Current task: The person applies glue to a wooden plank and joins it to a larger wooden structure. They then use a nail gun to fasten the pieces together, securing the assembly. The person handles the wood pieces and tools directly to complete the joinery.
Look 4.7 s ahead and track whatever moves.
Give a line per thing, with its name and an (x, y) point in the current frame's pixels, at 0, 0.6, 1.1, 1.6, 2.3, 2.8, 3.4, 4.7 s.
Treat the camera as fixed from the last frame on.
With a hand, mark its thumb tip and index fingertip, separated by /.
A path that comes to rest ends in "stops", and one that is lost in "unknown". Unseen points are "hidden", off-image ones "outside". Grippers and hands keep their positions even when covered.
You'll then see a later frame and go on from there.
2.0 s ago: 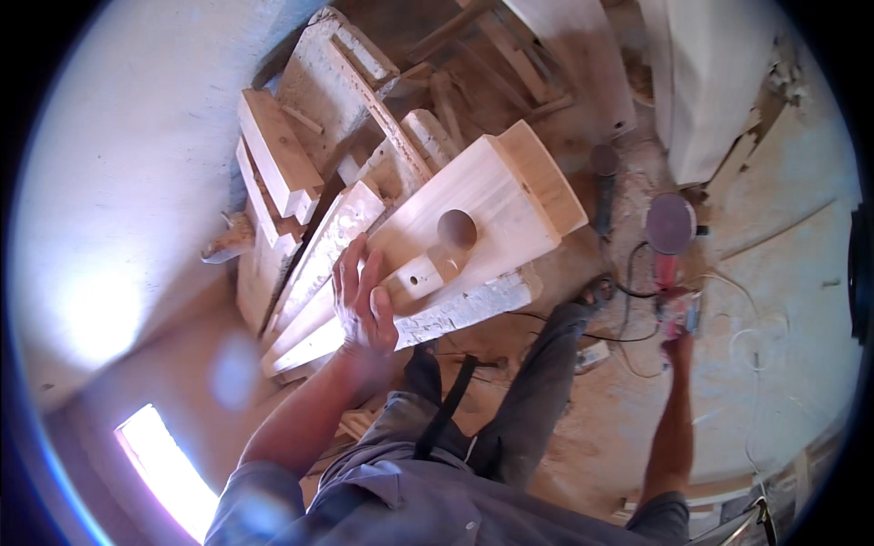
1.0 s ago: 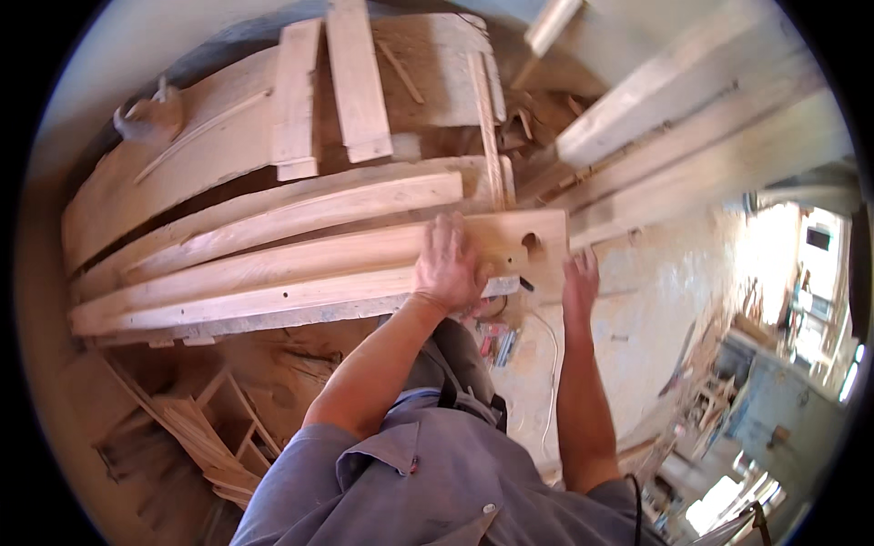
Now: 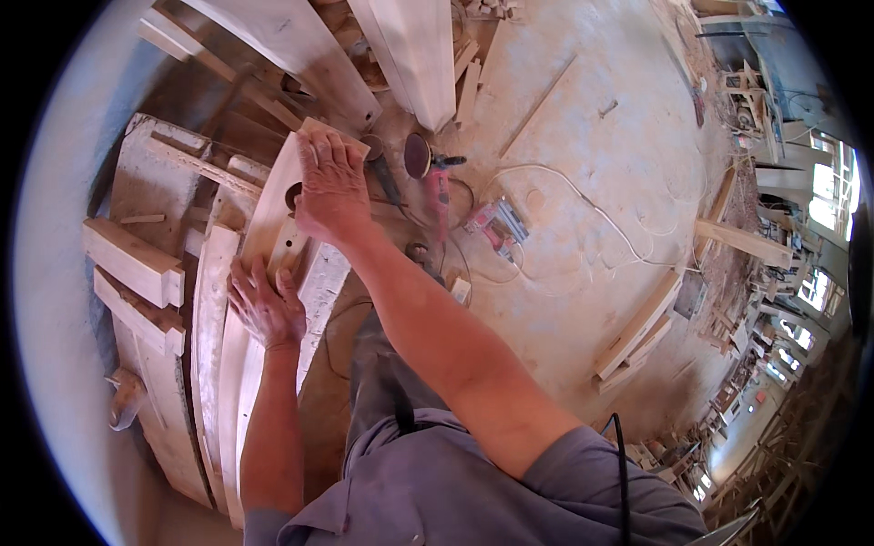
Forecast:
long wooden beam with round hole: (255, 314) (279, 333) (269, 397) (252, 412) (246, 494) (281, 536) outside (259, 410)
left hand: (282, 271)/(258, 257) (315, 272)/(274, 251) (322, 258)/(280, 241) (298, 285)/(248, 289) outside outside outside (307, 376)/(315, 355)
right hand: (306, 191)/(308, 133) (324, 181)/(328, 123) (371, 129)/(366, 77) (330, 114)/(338, 116) unknown

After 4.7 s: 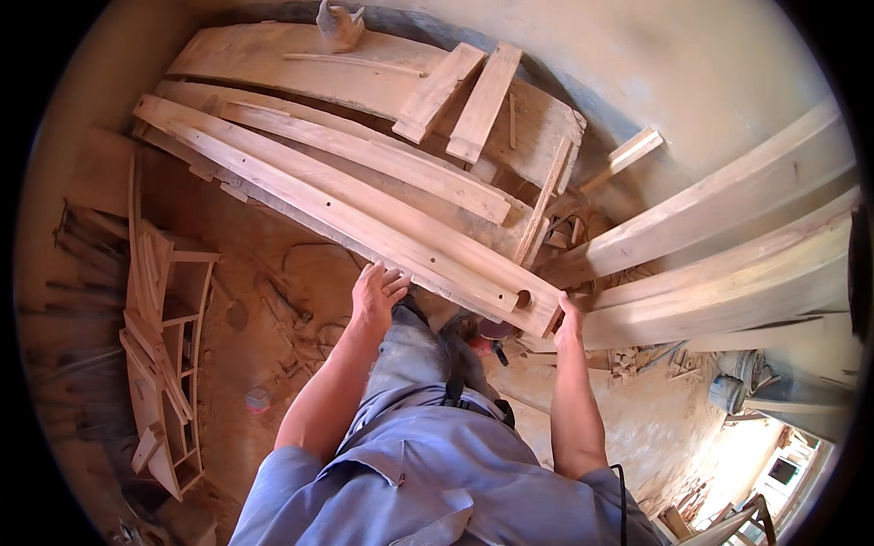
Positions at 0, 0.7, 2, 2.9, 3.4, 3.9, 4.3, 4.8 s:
long wooden beam with round hole: (358, 216) (290, 187) stops
notched wooden plank with bark edge: (371, 156) (352, 148) (348, 167) (325, 214) (321, 207) (329, 127) (330, 166) (320, 240)
left hand: (375, 264)/(379, 266) (354, 262)/(353, 260) (225, 185)/(256, 136) (224, 200)/(264, 166) (225, 200)/(248, 167) (237, 155)/(274, 89) (262, 229)/(175, 211) (284, 245)/(232, 240)
right hand: (560, 294)/(555, 297) (498, 206)/(502, 199) (326, 525)/(287, 454) (266, 533)/(231, 491) outside/(183, 531) unknown

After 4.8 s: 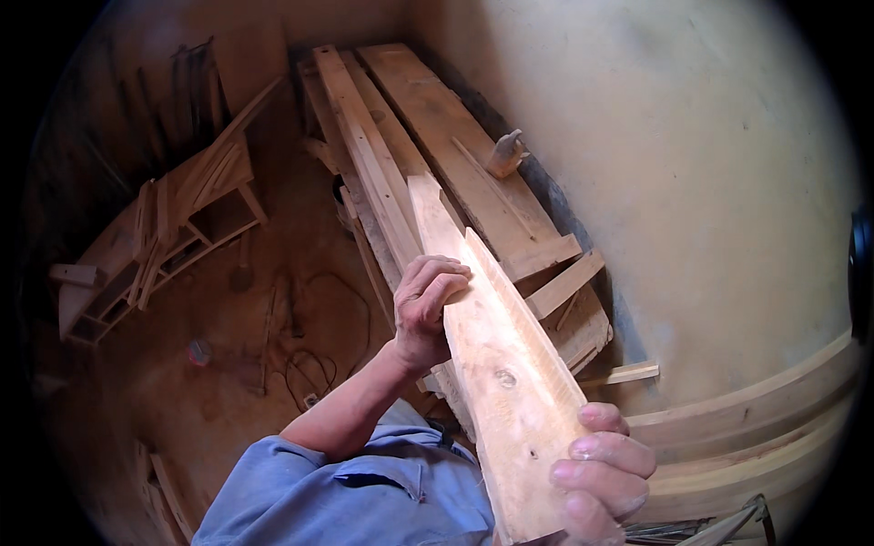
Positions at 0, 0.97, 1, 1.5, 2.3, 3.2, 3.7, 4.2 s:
long wooden beam with round hole: (386, 198) (386, 198) (386, 198) (386, 198) (386, 198) (446, 262) (433, 305) (416, 349)
notched wooden plank with bark edge: (489, 321) (497, 325) (496, 327) (457, 295) (420, 260) (394, 264) (370, 292) (329, 329)
left hand: (490, 312)/(468, 283) (479, 309)/(492, 310) (479, 309)/(492, 312) (463, 308)/(473, 308) (415, 230)/(392, 204) (410, 220)/(403, 202) (395, 218)/(394, 201) (383, 193)/(382, 194)
right hand: (529, 526)/(602, 511) (564, 504)/(583, 474) (555, 510)/(576, 477) (505, 465)/(529, 429) (500, 409)/(506, 380) (523, 405)/(527, 407) (516, 430)/(520, 421) (515, 426)/(521, 411)

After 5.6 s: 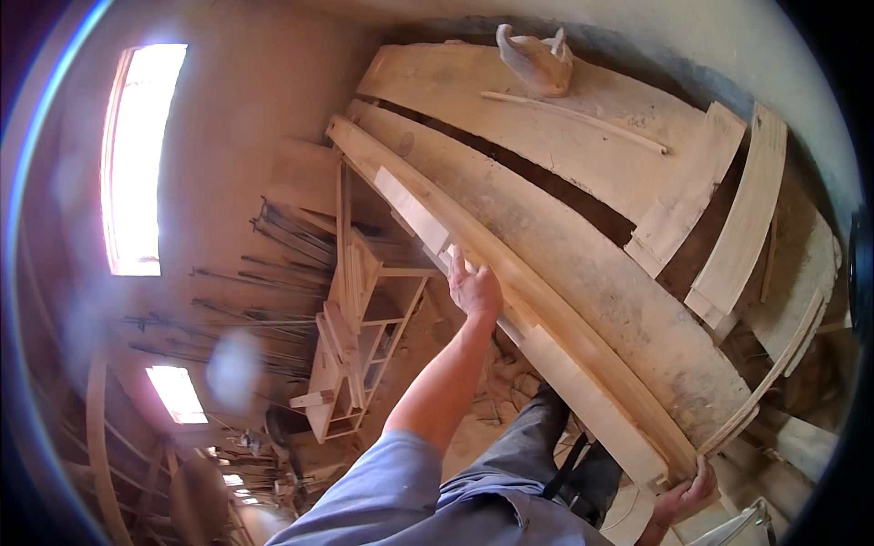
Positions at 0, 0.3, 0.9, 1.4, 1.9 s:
long wooden beam with round hole: (526, 280) (536, 270) (475, 218) stops
notched wooden plank with bark edge: (508, 307) (518, 300) (504, 244) (544, 237) (489, 232)
left hand: (480, 263)/(457, 246) (483, 246)/(458, 231) (506, 266)/(481, 239) (490, 349)/(498, 318) (475, 276)/(484, 237)
right hand: (691, 478)/(704, 456) (706, 468)/(719, 451) (629, 406)/(659, 366) (652, 381)/(666, 350) (588, 325)/(597, 300)

